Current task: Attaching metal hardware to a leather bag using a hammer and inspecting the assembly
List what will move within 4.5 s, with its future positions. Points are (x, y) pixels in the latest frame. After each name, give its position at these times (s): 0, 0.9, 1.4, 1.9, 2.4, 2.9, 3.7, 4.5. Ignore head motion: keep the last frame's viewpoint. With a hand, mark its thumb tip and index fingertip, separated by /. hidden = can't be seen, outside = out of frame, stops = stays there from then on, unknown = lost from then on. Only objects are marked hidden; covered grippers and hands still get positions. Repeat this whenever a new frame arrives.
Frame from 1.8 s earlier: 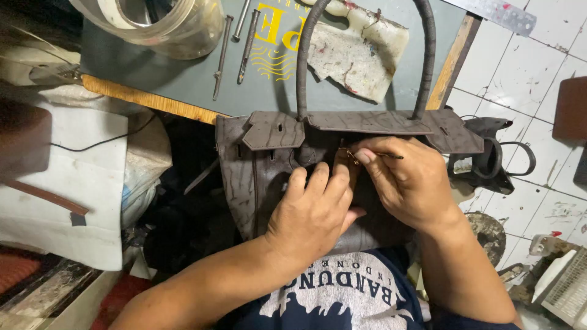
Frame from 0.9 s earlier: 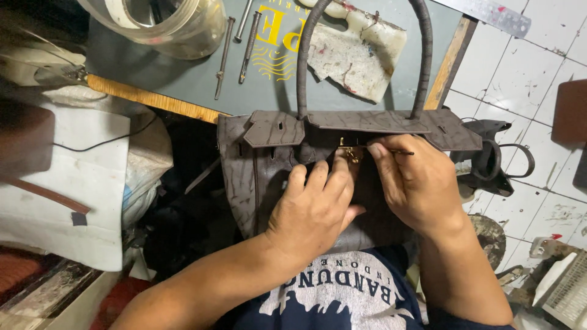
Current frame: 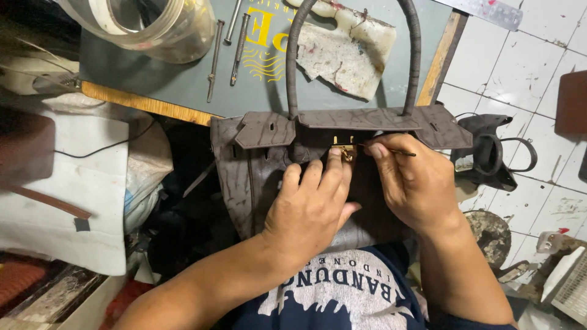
gold metal turn-lock clasp: (345, 151) (344, 152) (344, 152) (344, 148) (340, 149) (437, 189) (434, 33) (411, 30)
thin marking pen refill: (392, 150) (386, 153) (390, 152) (404, 164) (450, 182) (494, 200) hidden hidden
left hand: (355, 208)/(346, 162) (356, 208)/(345, 169) (357, 207)/(348, 165) (356, 209)/(347, 167) (346, 221)/(343, 176) (293, 182)/(290, 174) (248, 209)/(230, 184) (252, 209)/(225, 172)
right hand: (376, 145)/(373, 146) (370, 150)/(368, 150) (378, 149)/(373, 147) (400, 159)/(381, 151) (353, 169)/(349, 154) (467, 197)/(466, 184) (464, 50)/(464, 39) (430, 162)/(412, 150)

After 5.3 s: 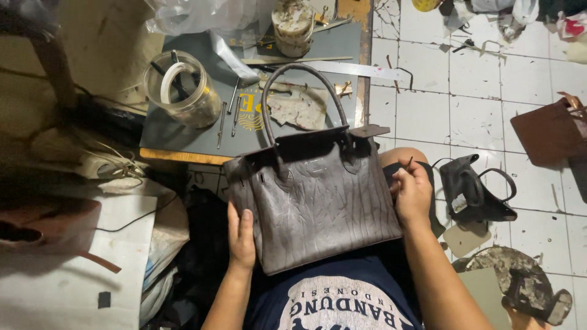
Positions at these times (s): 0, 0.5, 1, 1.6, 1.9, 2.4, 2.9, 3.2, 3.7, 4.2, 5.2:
dark brown leather handbag: (316, 200) (316, 202) (315, 209) (310, 206) (315, 196) (335, 211) (336, 208) (338, 205) (337, 202) (325, 179) (308, 163)
thin marking pen refill: (407, 169) (410, 150) (404, 137) (328, 63) (334, 68) stops
worn white punching pad: (296, 106) (296, 106) (296, 106) (296, 106) (296, 106) (296, 106) (300, 111) (309, 127) (297, 105) stops
left hand: (249, 210)/(234, 188) (249, 209)/(230, 187) (246, 209)/(232, 187) (247, 211)/(218, 190) (250, 206)/(224, 185) (299, 173)/(301, 168) (295, 173)/(296, 168) (300, 164)/(301, 159) (301, 148)/(301, 144) (283, 118)/(272, 98) (328, 194)/(316, 151)
right hand: (401, 168)/(401, 163) (409, 153)/(405, 155) (399, 145)/(401, 143) (335, 66)/(334, 63) (353, 97)/(355, 96) (356, 123)/(345, 107) (316, 132)/(321, 93) (332, 140)/(340, 124) (382, 147)/(366, 130) (342, 145)/(348, 113) (322, 167)/(318, 150)

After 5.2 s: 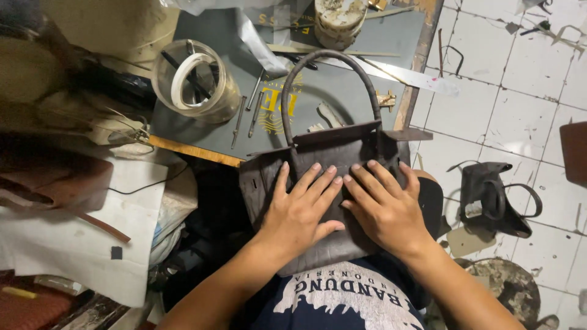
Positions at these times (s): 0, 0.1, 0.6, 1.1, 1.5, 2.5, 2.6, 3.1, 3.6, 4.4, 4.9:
steel hole punch: (255, 115) (255, 115) (255, 115) (255, 115) (255, 115) (255, 115) (255, 115) (240, 106) (213, 155) (213, 183) (253, 170)
ball-peen hammer with wooden handle: outside outside outside outside outside outside outside outside outside outside (536, 101)
left hand: (345, 227)/(341, 180) (343, 229)/(339, 181) (340, 236)/(337, 186) (341, 242)/(337, 189) (314, 218)/(300, 183) (262, 127)/(249, 113) (261, 123)/(251, 113) (240, 123)/(239, 110) (220, 158)/(212, 156) (218, 184)/(210, 172) (255, 174)/(256, 158)
right hand: (345, 197)/(344, 180) (345, 200)/(345, 178) (345, 201)/(350, 180) (347, 202)/(347, 183) (397, 181)/(411, 157) (399, 180)/(404, 161) (422, 170)/(421, 156) (436, 140)/(441, 127) (492, 100)/(492, 94) outside (564, 103)/(556, 90)

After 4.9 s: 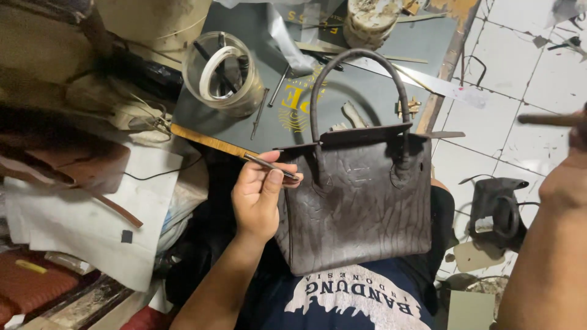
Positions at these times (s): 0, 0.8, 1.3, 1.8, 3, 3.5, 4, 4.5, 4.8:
steel hole punch: (271, 167) (367, 159) (363, 162) (363, 162) (362, 162) (365, 163) (372, 167) (378, 169) (379, 169)
ball-peen hammer with wooden handle: (564, 120) (436, 246) (437, 245) (436, 244) (436, 243) (434, 253) (532, 249) (443, 201) (472, 200)
left hand: (275, 171)/(276, 155) (372, 165)/(374, 160) (368, 168)/(371, 164) (367, 168)/(369, 164) (366, 167)/(368, 164) (367, 171)/(371, 163) (370, 173)/(373, 165) stops
right hand: outside/(586, 110) (417, 255)/(437, 231) (419, 252)/(439, 231) (421, 254)/(437, 230) (418, 257)/(441, 232) (421, 263)/(438, 274) (506, 270)/(495, 247) (438, 230)/(459, 199) (462, 238)/(485, 203)

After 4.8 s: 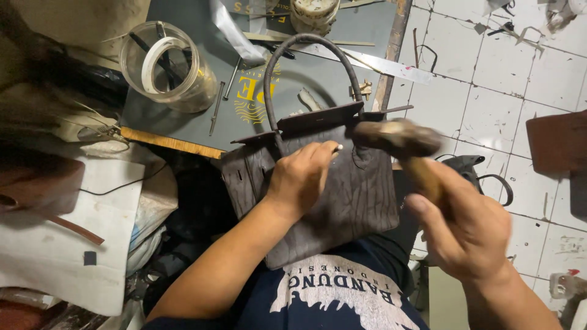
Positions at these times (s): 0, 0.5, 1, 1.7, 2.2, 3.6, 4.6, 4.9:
steel hole punch: (337, 148) (327, 146) (324, 145) (334, 148) (336, 150) (324, 156) (332, 161) (339, 163)
ball-peen hammer with wooden handle: (413, 158) (396, 159) (389, 178) (416, 172) (502, 218) (389, 193) (392, 189) (429, 205)
left hand: (329, 154)/(333, 146) (330, 152)/(326, 147) (330, 151)/(330, 146) (332, 154)/(334, 145) (331, 153)/(334, 147) (329, 160)/(334, 156) (333, 166)/(336, 159) (334, 166)/(339, 160)
right hand: (415, 202)/(431, 165) (401, 194)/(407, 167) (392, 207)/(397, 187) (412, 208)/(425, 180) (444, 233)/(454, 223) (395, 222)/(401, 200) (402, 222)/(414, 194) (428, 236)/(452, 215)

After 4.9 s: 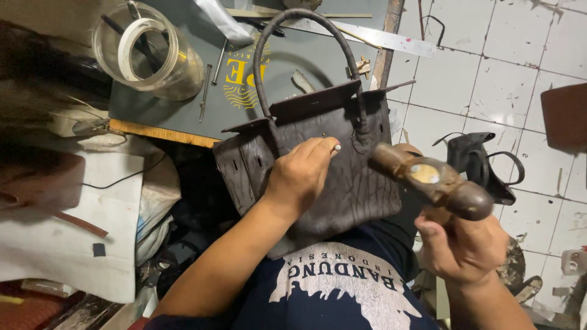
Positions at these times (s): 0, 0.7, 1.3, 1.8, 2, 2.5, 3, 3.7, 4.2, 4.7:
steel hole punch: (336, 148) (330, 146) (291, 147) (296, 147) (301, 147) (297, 148) (307, 144) (310, 143) (316, 143) (310, 141)
ball-peen hammer with wooden handle: (431, 188) (391, 164) (384, 174) (430, 154) (423, 158) (436, 167) (435, 167) (432, 166) (464, 166) (405, 171)
left hand: (331, 150)/(335, 145) (328, 152)/(331, 145) (300, 147)/(302, 141) (302, 148)/(305, 141) (307, 147)/(310, 141) (305, 147)/(308, 138) (311, 147)/(317, 143) stops
right hand: (430, 221)/(455, 198) (405, 205)/(415, 171) (392, 204)/(398, 182) (394, 179)/(416, 172) (387, 186)/(405, 180) (393, 193)/(412, 189) (394, 192)/(413, 189) (392, 192)/(410, 189) (440, 198)/(449, 195) (403, 201)/(412, 184)

